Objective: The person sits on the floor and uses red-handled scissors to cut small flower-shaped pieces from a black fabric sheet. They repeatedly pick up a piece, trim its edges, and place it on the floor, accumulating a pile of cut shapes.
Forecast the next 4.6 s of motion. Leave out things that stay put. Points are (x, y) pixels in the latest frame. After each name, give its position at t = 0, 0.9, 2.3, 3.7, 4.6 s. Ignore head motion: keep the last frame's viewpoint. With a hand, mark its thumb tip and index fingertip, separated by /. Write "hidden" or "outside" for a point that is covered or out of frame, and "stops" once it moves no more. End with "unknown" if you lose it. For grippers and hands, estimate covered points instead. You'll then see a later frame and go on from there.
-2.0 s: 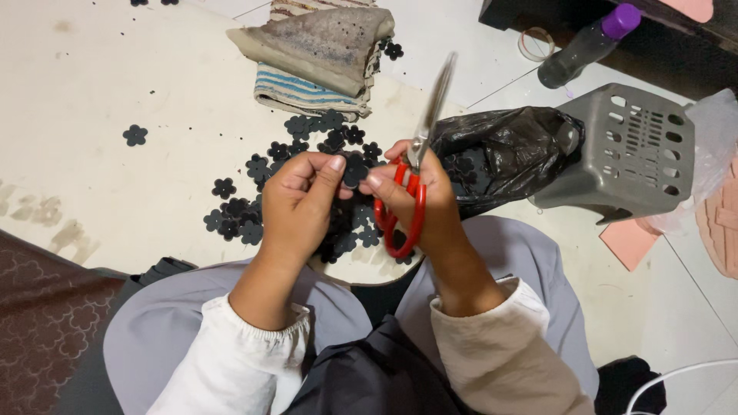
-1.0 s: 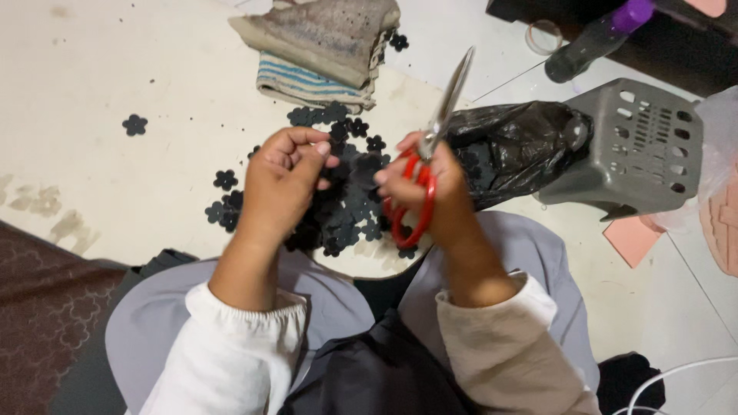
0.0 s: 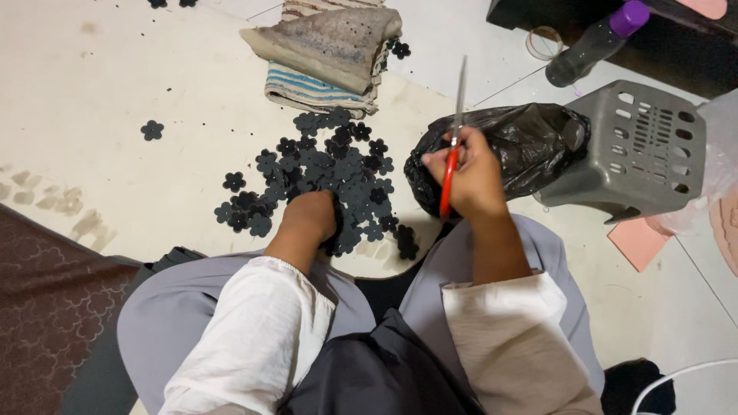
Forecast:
red-handled scissors: (454, 146) (409, 157) (424, 159) (428, 158) (417, 161)
left hand: (324, 217)/(328, 205) (346, 184)/(351, 166) (344, 167)/(358, 173) (353, 188)/(348, 185) (347, 167)/(344, 173)
right hand: (428, 157)/(445, 136) (371, 178)/(386, 157) (378, 175)/(399, 152) (383, 175)/(400, 152) (384, 185)/(392, 155)

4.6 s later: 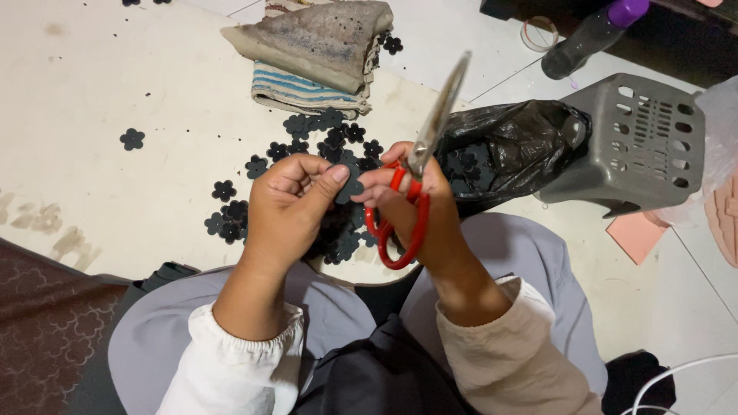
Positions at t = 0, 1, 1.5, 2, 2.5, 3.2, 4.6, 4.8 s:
left hand: (343, 173)/(339, 180) (352, 180)/(345, 182) (351, 187)/(346, 173) (354, 184)/(350, 171) (339, 171)/(348, 176) (349, 177)/(347, 174) (346, 175)/(342, 168) (353, 189)/(350, 176)

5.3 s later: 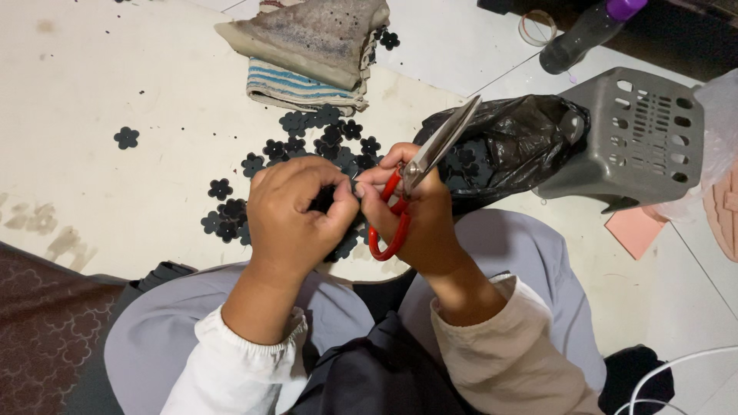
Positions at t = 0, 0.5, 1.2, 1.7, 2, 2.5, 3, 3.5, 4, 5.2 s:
red-handled scissors: (409, 179) (423, 170) (434, 160) (418, 163) (420, 160) (526, 121) (483, 131) (398, 156) (397, 159) (411, 160)
black fabric flower: (354, 182) (348, 181) (346, 168) (353, 186) (352, 181) hidden hidden hidden hidden hidden
black fabric flower: hidden hidden hidden hidden hidden hidden hidden (331, 183) (343, 177) (355, 180)
left hand: (346, 183)/(338, 181) (326, 179)/(333, 168) (331, 176)/(332, 163) (347, 175)/(353, 178) (333, 161)/(350, 163) (327, 185)/(328, 180) (349, 200)/(344, 187) (318, 179)/(313, 178) (330, 173)/(326, 170) (343, 178)/(333, 167)
right hand: (364, 191)/(383, 166) (372, 184)/(395, 158) (386, 165)/(408, 143) (367, 187)/(390, 157) (372, 183)/(393, 155) (484, 138)/(514, 120) (444, 140)/(467, 122) (372, 180)/(383, 152) (358, 188)/(372, 162) (369, 184)/(385, 158)

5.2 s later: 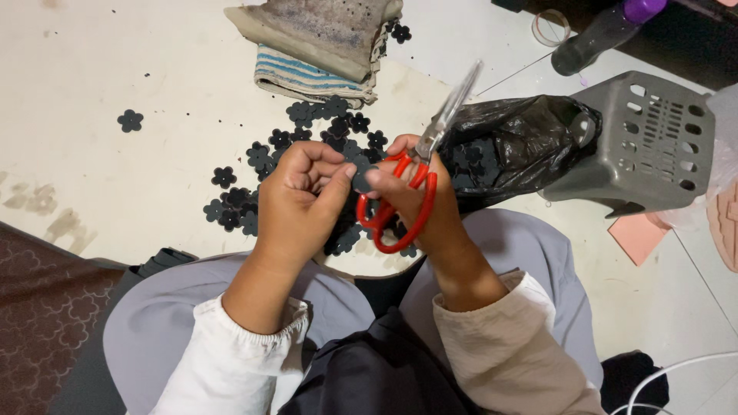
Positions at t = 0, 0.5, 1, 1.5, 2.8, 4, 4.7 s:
red-handled scissors: (420, 156) (415, 155) (404, 164) (419, 158) (422, 155) (426, 156) (433, 153)
black fabric flower: (362, 174) (361, 168) (358, 191) (358, 177) (354, 169) (353, 162) (362, 166)
left hand: (350, 171)/(340, 159) (359, 176)/(345, 146) (340, 180)/(335, 149) (335, 180)/(333, 140) (355, 186)/(340, 149) (346, 177)/(336, 152) (357, 178)/(344, 156)
right hand: (376, 178)/(393, 153) (368, 185)/(390, 153) (361, 206)/(376, 165) (372, 188)/(393, 154) (374, 176)/(394, 150) (376, 172)/(398, 149) (395, 164)/(406, 146)

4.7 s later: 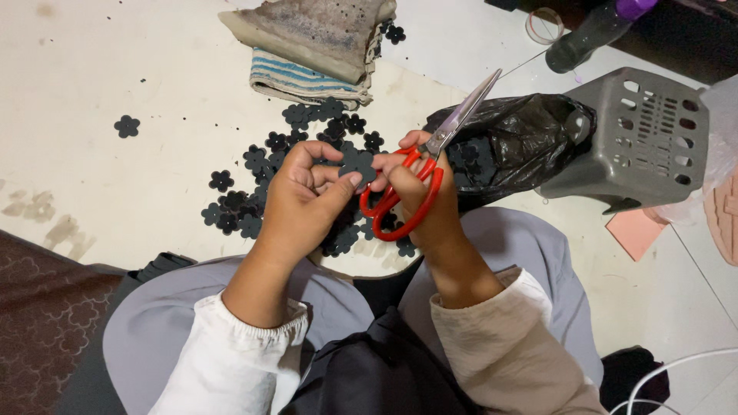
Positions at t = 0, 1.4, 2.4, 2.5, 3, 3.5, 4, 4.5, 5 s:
red-handled scissors: (429, 152) (399, 160) (491, 123) (479, 123) (427, 141) (423, 150) (427, 152) (432, 145) (414, 156)
black fabric flower: hidden hidden hidden hidden (345, 161) (356, 169) (353, 166) (375, 157) (360, 169)
left hand: (353, 179)/(340, 158) (331, 156)/(331, 152) (349, 196)/(344, 181) (348, 201)/(342, 188) (337, 175)/(330, 157) (364, 186)/(349, 167) (345, 162)/(352, 165) (347, 179)/(343, 140) (337, 158)/(346, 158)
right hand: (391, 164)/(401, 146) (358, 181)/(374, 164) (451, 132)/(475, 125) (440, 137)/(463, 128) (397, 162)/(410, 137) (375, 169)/(396, 146) (392, 157)/(398, 148) (387, 167)/(407, 141) (371, 185)/(386, 155)

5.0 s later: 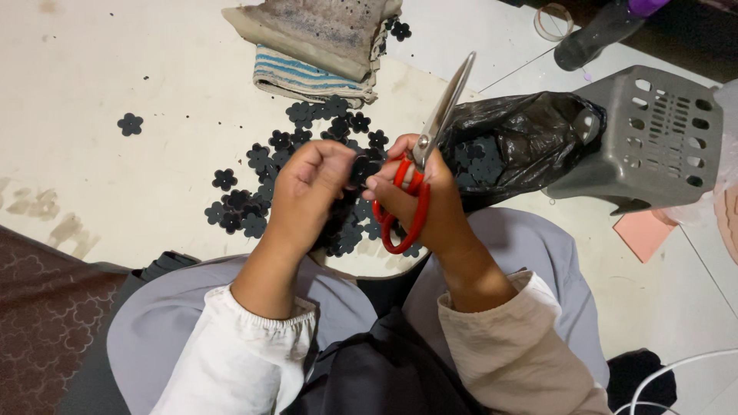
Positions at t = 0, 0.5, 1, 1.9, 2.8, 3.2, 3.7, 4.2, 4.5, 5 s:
red-handled scissors: (420, 156) (420, 153) (420, 151) (426, 148) (420, 148) (500, 122) (491, 121) (423, 142) (428, 143) (435, 142)
left hand: (341, 157)/(351, 157) (363, 174)/(354, 169) (354, 165)/(351, 171) (363, 176)/(355, 162) (342, 154)/(343, 157) (326, 172)/(319, 172) (344, 197)/(339, 175) (355, 177)/(341, 153) (355, 167)/(357, 157) (335, 166)/(334, 152)
right hand: (375, 185)/(391, 155) (378, 182)/(394, 154) (381, 178)/(395, 154) (379, 167)/(399, 145) (373, 171)/(394, 145) (456, 129)/(482, 115) (452, 127)/(475, 121) (387, 167)/(402, 143) (384, 170)/(402, 144) (386, 166)/(410, 140)

